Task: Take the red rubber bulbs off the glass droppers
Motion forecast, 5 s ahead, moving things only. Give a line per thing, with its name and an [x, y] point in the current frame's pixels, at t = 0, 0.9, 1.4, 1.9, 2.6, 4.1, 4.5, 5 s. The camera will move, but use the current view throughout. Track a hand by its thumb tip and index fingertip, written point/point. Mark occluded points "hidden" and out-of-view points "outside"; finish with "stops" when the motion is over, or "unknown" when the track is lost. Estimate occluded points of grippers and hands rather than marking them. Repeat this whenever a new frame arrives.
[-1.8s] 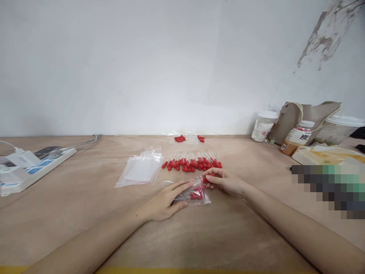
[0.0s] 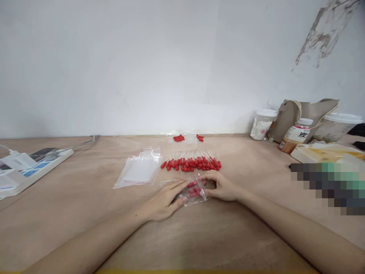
clear zip bag: [191, 193] [191, 195] [190, 191] [187, 191] [185, 192] [136, 170] stops
second bunch of red-bulb droppers: [192, 191] [197, 190] [200, 186] [203, 178] [215, 159] hidden hidden hidden
left hand: [186, 200]/[192, 182] [186, 202]/[193, 183] [184, 202]/[190, 183] [183, 204]/[189, 183] [180, 192]/[183, 186] [174, 170]/[175, 158] [174, 166]/[176, 157] [180, 197]/[186, 184]
right hand: [201, 194]/[197, 183] [203, 196]/[200, 190] [205, 180]/[206, 177] [206, 178]/[209, 173] [223, 152]/[222, 150] [203, 173]/[201, 165] [208, 178]/[205, 175] [209, 198]/[199, 183]

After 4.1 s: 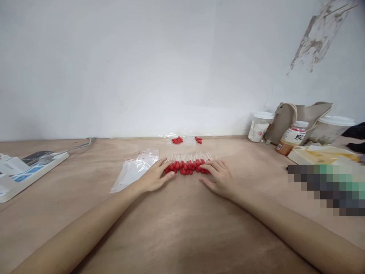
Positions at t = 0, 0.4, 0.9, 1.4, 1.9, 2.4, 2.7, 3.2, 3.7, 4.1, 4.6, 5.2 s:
red rubber bulb 1: hidden hidden hidden hidden hidden [181, 184] [182, 183] [183, 189] [182, 192] [174, 181] [170, 185] [170, 182]
glass dropper tube 1: hidden hidden hidden hidden hidden [192, 182] [194, 184] [193, 190] [192, 192] [200, 179] [198, 183] [198, 183]
left hand: [172, 173]/[174, 161] [173, 170]/[174, 160] [179, 202]/[185, 188] [168, 170]/[171, 166] [160, 173]/[164, 174] [172, 190]/[176, 191] [181, 192]/[184, 179] [185, 190]/[181, 192] [179, 190]/[175, 196] [171, 182]/[177, 178] [173, 186]/[175, 185] [166, 171]/[165, 168]
right hand: [202, 177]/[200, 168] [207, 181]/[204, 178] [209, 202]/[198, 186] [210, 197]/[201, 185] [211, 191]/[204, 178] [193, 184]/[189, 179] [196, 186]/[192, 184] [196, 190]/[197, 193] [198, 191]/[201, 196] [205, 180]/[199, 178] [196, 187]/[199, 184] [199, 179]/[201, 172]

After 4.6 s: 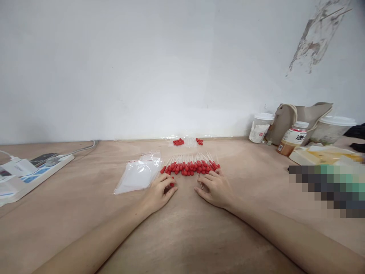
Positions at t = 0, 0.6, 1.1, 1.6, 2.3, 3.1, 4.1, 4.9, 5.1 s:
red rubber bulb 2: hidden hidden [171, 164] [181, 186] [186, 187] [185, 196] [161, 182] hidden hidden
glass dropper tube 2: hidden hidden hidden [197, 185] [196, 187] [194, 195] [200, 181] stops
left hand: [175, 187]/[177, 186] [168, 172]/[167, 169] [173, 161]/[169, 165] [178, 188]/[178, 186] [189, 191]/[192, 186] [185, 196]/[184, 200] [169, 182]/[168, 183] [172, 172]/[172, 171] [188, 170]/[188, 164]
right hand: [198, 188]/[200, 184] [201, 179]/[202, 172] [209, 171]/[207, 172] [199, 190]/[195, 173] [198, 189]/[193, 187] [198, 195]/[196, 195] [201, 181]/[199, 183] [198, 182]/[199, 180] [207, 172]/[205, 181]

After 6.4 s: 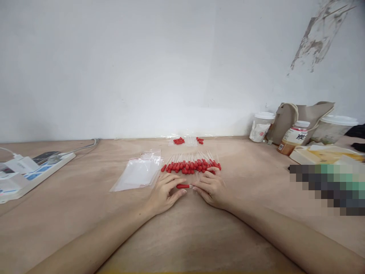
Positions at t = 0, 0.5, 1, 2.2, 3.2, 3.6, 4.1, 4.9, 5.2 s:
red rubber bulb 3: [183, 186] [184, 193] [184, 197] [163, 180] [164, 180] [165, 181] hidden hidden hidden
glass dropper tube 3: [194, 186] [194, 193] [193, 196] [200, 179] [200, 181] [201, 183] [201, 185] hidden hidden
red rubber bulb 4: hidden hidden hidden hidden hidden hidden [185, 165] [185, 186] [185, 192]
left hand: [184, 191]/[187, 183] [184, 194]/[182, 197] [182, 198]/[181, 202] [160, 176]/[160, 178] [169, 182]/[164, 179] [172, 184]/[169, 177] [188, 165]/[183, 169] [179, 187]/[180, 185] [187, 196]/[189, 190]
right hand: [195, 188]/[192, 187] [196, 192]/[197, 195] [197, 196]/[197, 198] [202, 180]/[200, 179] [199, 189]/[198, 176] [204, 181]/[200, 176] [210, 175]/[205, 174] [200, 189]/[193, 182] [196, 193]/[192, 192]

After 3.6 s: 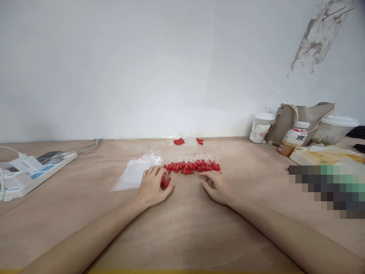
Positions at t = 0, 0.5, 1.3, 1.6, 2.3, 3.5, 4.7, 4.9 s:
red rubber bulb 4: hidden [184, 166] [184, 186] [184, 192] [175, 190] [160, 178] stops
red rubber bulb 5: hidden hidden hidden hidden hidden hidden [179, 178] [185, 185]
glass dropper tube 5: hidden hidden hidden hidden hidden hidden [192, 170] [197, 181]
left hand: [172, 184]/[168, 177] [188, 165]/[183, 169] [178, 188]/[180, 186] [186, 196]/[188, 190] [174, 191]/[172, 193] [164, 175]/[162, 174] [174, 182]/[177, 180] [180, 189]/[184, 188]
right hand: [203, 181]/[199, 177] [209, 176]/[204, 174] [199, 189]/[192, 183] [195, 193]/[191, 192] [204, 188]/[204, 191] [200, 197]/[199, 182] [204, 186]/[205, 164] [203, 190]/[198, 175]

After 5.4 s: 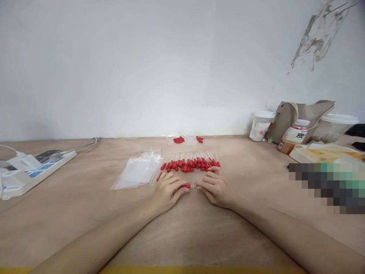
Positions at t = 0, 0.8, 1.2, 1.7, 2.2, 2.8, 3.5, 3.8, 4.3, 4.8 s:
red rubber bulb 5: [186, 186] [166, 178] [152, 172] [155, 177] hidden hidden [155, 177] stops
glass dropper tube 5: [196, 186] [199, 183] [199, 173] [199, 180] hidden hidden hidden hidden hidden hidden
red rubber bulb 6: hidden hidden hidden hidden [182, 166] [178, 165] [181, 185] [184, 191] [182, 193] [153, 169]
glass dropper tube 6: hidden hidden hidden hidden hidden [190, 158] [192, 186] [193, 191] [192, 193] [201, 173]
left hand: [188, 191]/[189, 184] [167, 179]/[171, 182] [153, 173]/[155, 171] [159, 171]/[156, 173] [186, 170]/[185, 166] [179, 169]/[182, 167] [182, 189]/[186, 181] [185, 193]/[184, 192] [180, 193]/[181, 194] [153, 171]/[157, 167]
right hand: [200, 187]/[196, 187] [206, 183]/[204, 186] [204, 176]/[199, 175] [196, 180]/[196, 178] [191, 188]/[193, 177] [201, 176]/[200, 165] [195, 187]/[190, 186] [196, 190]/[195, 192] [198, 192]/[198, 193] [205, 175]/[200, 172]

